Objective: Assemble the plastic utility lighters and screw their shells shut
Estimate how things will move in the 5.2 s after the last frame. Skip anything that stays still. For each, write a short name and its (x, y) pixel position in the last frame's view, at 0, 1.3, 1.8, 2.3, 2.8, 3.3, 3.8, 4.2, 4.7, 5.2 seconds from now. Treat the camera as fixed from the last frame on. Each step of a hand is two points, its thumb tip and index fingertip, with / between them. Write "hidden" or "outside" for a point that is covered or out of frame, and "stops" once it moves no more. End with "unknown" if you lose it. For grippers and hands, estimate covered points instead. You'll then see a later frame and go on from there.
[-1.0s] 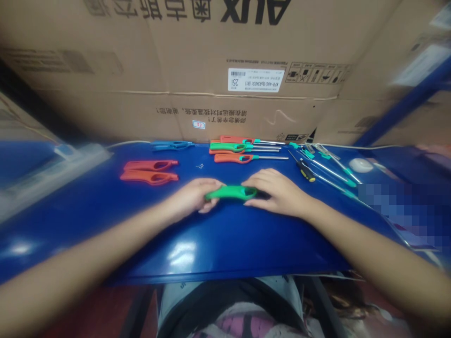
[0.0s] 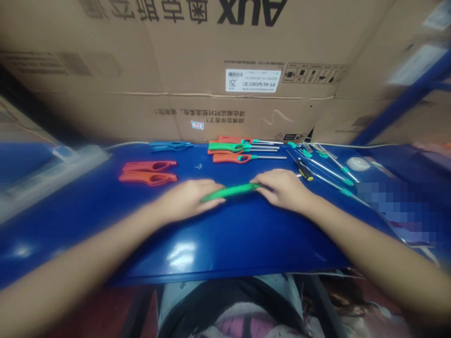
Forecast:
left hand: (224, 202)/(229, 193) (227, 202)/(223, 202) (227, 206)/(218, 210) (226, 199)/(215, 204) (229, 194)/(225, 205) (230, 197)/(226, 207) (226, 197)/(231, 190) (225, 199)/(229, 191) (224, 200)/(229, 191) (219, 198)/(223, 187)
right hand: (256, 188)/(252, 188) (254, 190)/(249, 188) (252, 194)/(250, 196) (247, 192)/(245, 192) (252, 195)/(248, 196) (254, 195)/(248, 196) (253, 195)/(251, 191) (254, 192)/(257, 190) (253, 192)/(256, 192) (278, 168)/(287, 164)

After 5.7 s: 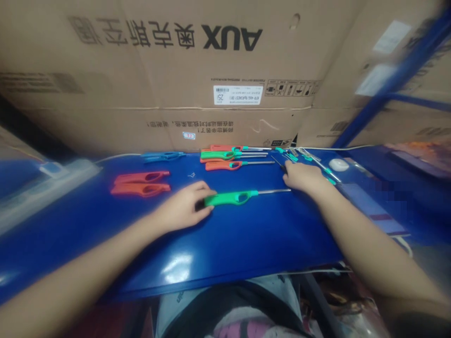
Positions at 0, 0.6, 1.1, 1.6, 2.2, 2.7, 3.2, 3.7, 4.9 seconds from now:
green utility lighter: (235, 197) (240, 202) (232, 209) (234, 208) (246, 207) (247, 206) (246, 206) (245, 206) (241, 209)
black and yellow screwdriver: (288, 172) (251, 179) (210, 183) (207, 175) (248, 166) (252, 176) (253, 175) (253, 175) (252, 188)
tiny silver screw: hidden hidden (183, 178) (183, 178) (208, 179) (225, 207) (225, 205) (223, 205) hidden
left hand: (212, 205)/(220, 197) (226, 216)/(229, 201) (222, 221)/(229, 205) (222, 219)/(229, 205) (231, 222)/(234, 205) (229, 216)/(234, 204) (226, 212)/(227, 212) (224, 209)/(224, 208) (222, 216)/(222, 216)
right hand: (285, 174)/(286, 170) (246, 183)/(242, 173) (208, 187)/(201, 180) (203, 177)/(198, 171) (252, 148)/(252, 163) (255, 149)/(253, 168) (257, 149)/(253, 168) (260, 150)/(256, 167) (246, 183)/(248, 188)

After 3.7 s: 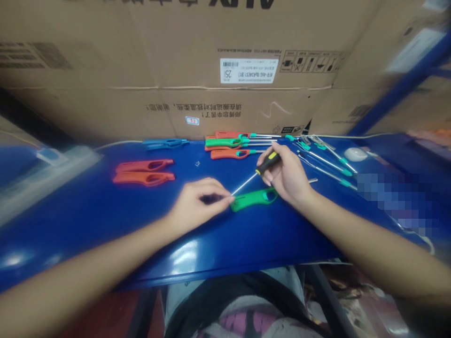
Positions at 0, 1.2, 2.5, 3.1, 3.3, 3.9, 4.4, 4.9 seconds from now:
black and yellow screwdriver: (268, 163) (272, 178) (259, 177) (245, 162) (245, 158) (261, 159) (272, 165) (276, 170)
left hand: (233, 201)/(233, 200) (231, 207)/(229, 208) (237, 214)/(245, 198) (240, 211)/(246, 198) (249, 208)/(256, 192) (256, 207)/(258, 194) stops
right hand: (276, 134)/(270, 155) (262, 172)/(263, 178) (250, 196)/(258, 158) (246, 172)/(233, 144) (239, 170)/(231, 147) (269, 152)/(249, 146) (256, 168)/(250, 154) (259, 174)/(253, 159)

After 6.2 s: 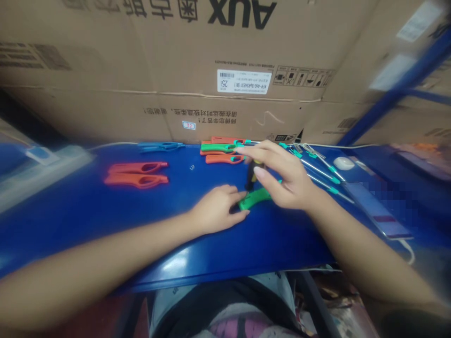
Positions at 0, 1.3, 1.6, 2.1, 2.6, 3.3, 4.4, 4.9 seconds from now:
black and yellow screwdriver: (253, 173) (251, 173) (251, 175) (251, 171) (253, 175) (259, 173) (252, 174) (286, 134)
left hand: (249, 212)/(248, 199) (249, 212)/(249, 199) (249, 212)/(248, 199) (249, 212)/(250, 196) (248, 212)/(245, 205) (249, 211)/(248, 200) (250, 212)/(249, 201) (238, 206)/(238, 198)
right hand: (255, 174)/(237, 156) (258, 169)/(235, 158) (258, 172)/(236, 156) (257, 168)/(236, 152) (252, 177)/(233, 162) (248, 180)/(239, 165) (244, 179)/(242, 171) (274, 140)/(274, 120)

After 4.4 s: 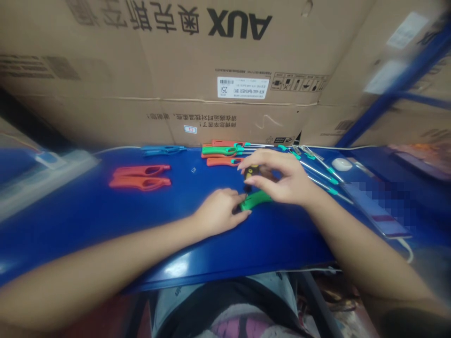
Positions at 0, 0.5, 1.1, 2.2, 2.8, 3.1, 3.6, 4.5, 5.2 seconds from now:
green utility lighter: (258, 198) (259, 196) (231, 157) (238, 153) (226, 155) stops
black and yellow screwdriver: (251, 175) (283, 137) (295, 158) hidden (287, 169) stops
red lighter shell half: (142, 170) (142, 170) (142, 170) (142, 170) (156, 169) (154, 164) (194, 184) (229, 191) (225, 191)
red lighter shell half: (142, 173) (142, 173) (142, 173) (142, 173) (156, 172) (154, 166) (175, 174) (229, 193) (226, 194)
left hand: (250, 212)/(249, 202) (238, 207)/(238, 199) (216, 161)/(216, 157) (222, 164)/(225, 152) (165, 171)/(157, 172) (158, 167)/(153, 173) (231, 207)/(228, 208) (220, 198)/(221, 186) (221, 198)/(221, 189)
right hand: (244, 181)/(241, 172) (271, 143)/(271, 124) (291, 167)/(284, 163) (282, 172)/(280, 169) (255, 182)/(261, 186) (255, 184)/(261, 188) (237, 208)/(234, 208) (246, 201)/(250, 197) (246, 203)/(247, 200)

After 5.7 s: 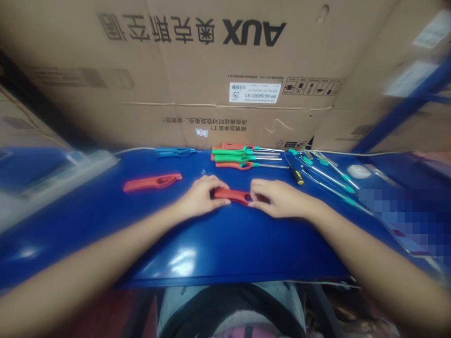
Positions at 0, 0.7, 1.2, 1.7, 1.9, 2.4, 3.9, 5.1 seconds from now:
red lighter shell half: (233, 193) (234, 192) (243, 192) (235, 187) (234, 186) (229, 187) stops
red lighter shell half: (233, 197) (244, 214) (244, 214) (244, 214) (244, 214) (244, 214) (225, 204) (227, 204)
metal nozzle tube with teal ends and white hose: hidden hidden hidden (328, 176) (321, 172) (259, 184) (249, 204) (247, 203)
left hand: (230, 202)/(228, 192) (230, 199)/(228, 190) (236, 212)/(243, 203) (221, 201)/(237, 194) (218, 200)/(235, 194) (209, 193)/(221, 192) (217, 197)/(221, 197) (219, 201)/(224, 203)
right hand: (250, 204)/(257, 203) (254, 207)/(267, 210) (306, 171)/(308, 172) (324, 178)/(326, 176) (315, 163)/(315, 163) (259, 187)/(250, 185) (249, 204)/(247, 207) (250, 207)/(242, 205)

